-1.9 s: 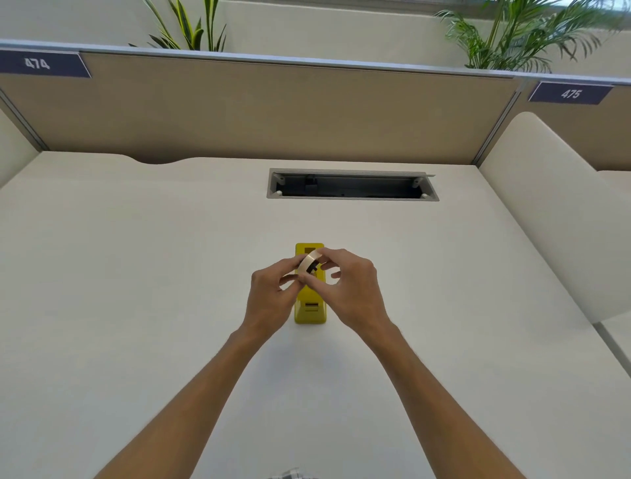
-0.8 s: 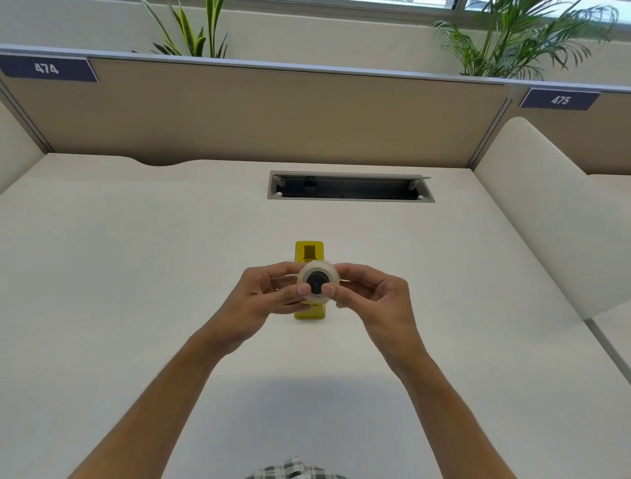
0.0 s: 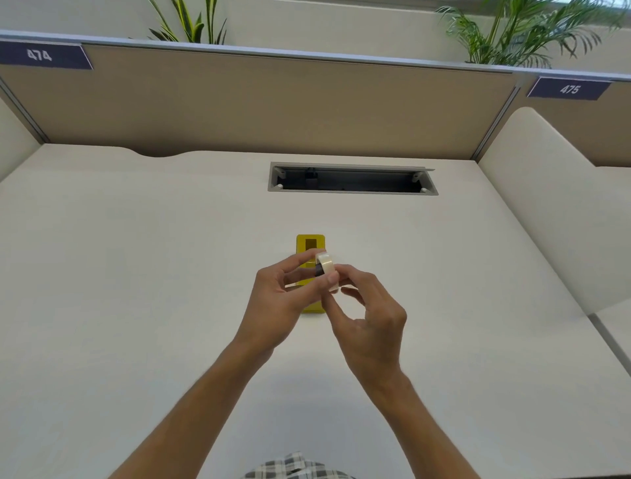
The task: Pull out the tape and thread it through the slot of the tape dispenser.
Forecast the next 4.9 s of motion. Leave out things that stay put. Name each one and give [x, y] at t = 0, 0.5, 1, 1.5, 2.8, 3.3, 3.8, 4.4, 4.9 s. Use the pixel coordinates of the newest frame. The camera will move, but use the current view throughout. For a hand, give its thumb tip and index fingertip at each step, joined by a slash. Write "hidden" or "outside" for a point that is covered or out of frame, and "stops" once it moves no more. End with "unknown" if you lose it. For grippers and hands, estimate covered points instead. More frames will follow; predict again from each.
tape roll with black core: [326, 270] [326, 270] [325, 267] [322, 260] [312, 247] [313, 249] [311, 249] [312, 254] [312, 254]
left hand: [334, 276]/[330, 251] [331, 291]/[324, 248] [331, 289]/[326, 250] [330, 273]/[324, 245] [299, 254]/[306, 244] [302, 245]/[309, 245] [305, 245]/[307, 245] [308, 250]/[309, 243] [311, 253]/[310, 241]
right hand: [325, 285]/[338, 265] [320, 273]/[330, 263] [317, 269]/[329, 262] [318, 253]/[328, 258] [308, 249]/[314, 259] [308, 247]/[316, 261] [308, 250]/[316, 261] [310, 253]/[313, 254] [316, 250]/[315, 252]

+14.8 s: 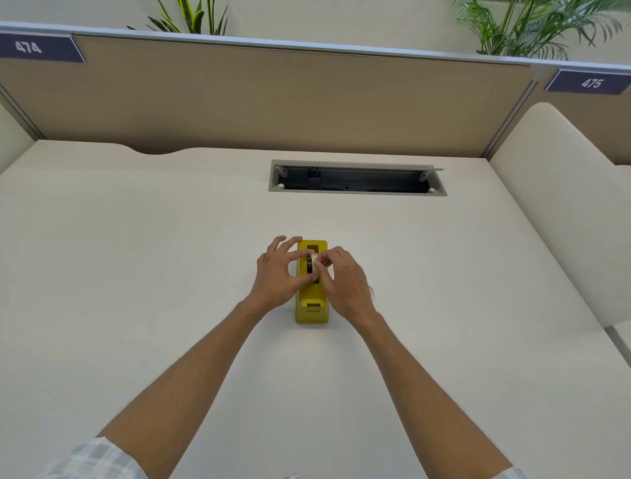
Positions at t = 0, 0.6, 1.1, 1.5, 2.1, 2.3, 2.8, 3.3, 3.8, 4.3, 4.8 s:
left hand: [319, 270]/[311, 249] [318, 271]/[311, 249] [317, 273]/[311, 249] [316, 273]/[311, 249] [317, 274]/[311, 248] [319, 274]/[310, 243] [310, 276]/[309, 249] stops
right hand: [319, 262]/[319, 261] [321, 260]/[319, 260] [322, 260]/[319, 263] [320, 260]/[318, 257] [321, 257]/[319, 261] [322, 256]/[320, 259] [321, 253]/[320, 252] [321, 252]/[320, 252] [323, 256]/[320, 258] [321, 267]/[319, 267] [322, 284]/[323, 285]

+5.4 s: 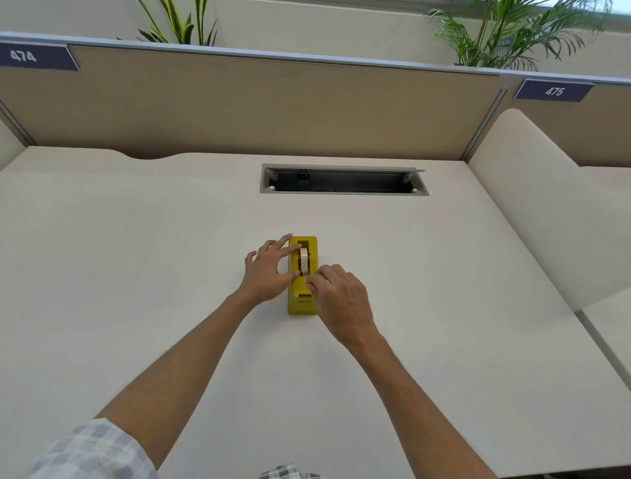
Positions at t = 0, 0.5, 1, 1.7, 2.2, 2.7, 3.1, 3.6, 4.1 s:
left hand: [299, 269]/[299, 244] [298, 269]/[299, 244] [298, 269]/[297, 245] [298, 270]/[294, 245] [290, 287]/[289, 272] [301, 300]/[297, 288] [302, 305]/[294, 289] stops
right hand: [312, 287]/[313, 286] [316, 294]/[314, 294] [314, 304]/[313, 304] [309, 311]/[311, 308] [308, 309]/[311, 305] [306, 311]/[310, 305] [308, 314]/[311, 312] [309, 301]/[313, 289] [312, 305]/[312, 288]

